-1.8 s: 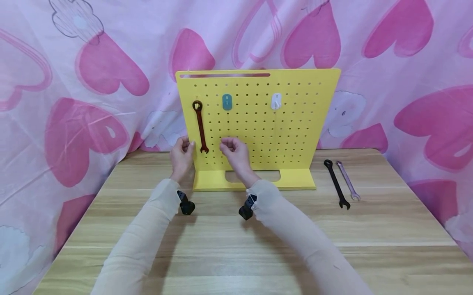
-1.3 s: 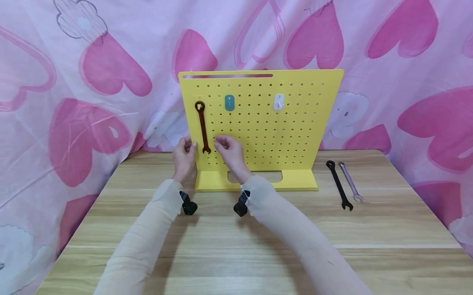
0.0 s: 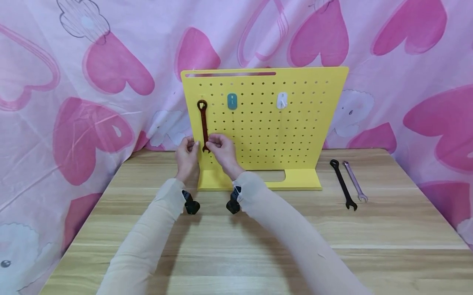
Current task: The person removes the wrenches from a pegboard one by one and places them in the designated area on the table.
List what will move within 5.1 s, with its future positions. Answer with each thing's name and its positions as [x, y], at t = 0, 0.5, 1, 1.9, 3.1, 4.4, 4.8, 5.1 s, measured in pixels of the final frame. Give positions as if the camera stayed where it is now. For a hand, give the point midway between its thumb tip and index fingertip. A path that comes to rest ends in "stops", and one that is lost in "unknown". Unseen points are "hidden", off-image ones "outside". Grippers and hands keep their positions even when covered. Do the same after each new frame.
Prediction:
red combination wrench: [204, 126] [204, 127] [204, 127] [206, 129] [207, 133] stops
right hand: [207, 139] [206, 140] [206, 140] [207, 142] [209, 147] stops

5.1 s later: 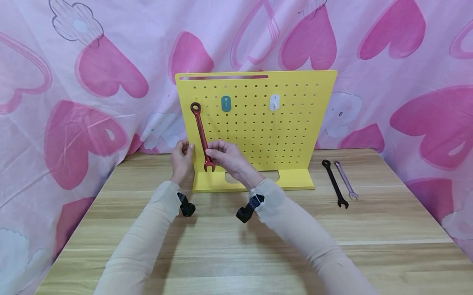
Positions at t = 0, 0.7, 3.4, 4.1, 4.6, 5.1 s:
red combination wrench: [202, 136] [218, 140] hidden [362, 181] stops
right hand: [205, 150] [221, 156] unknown

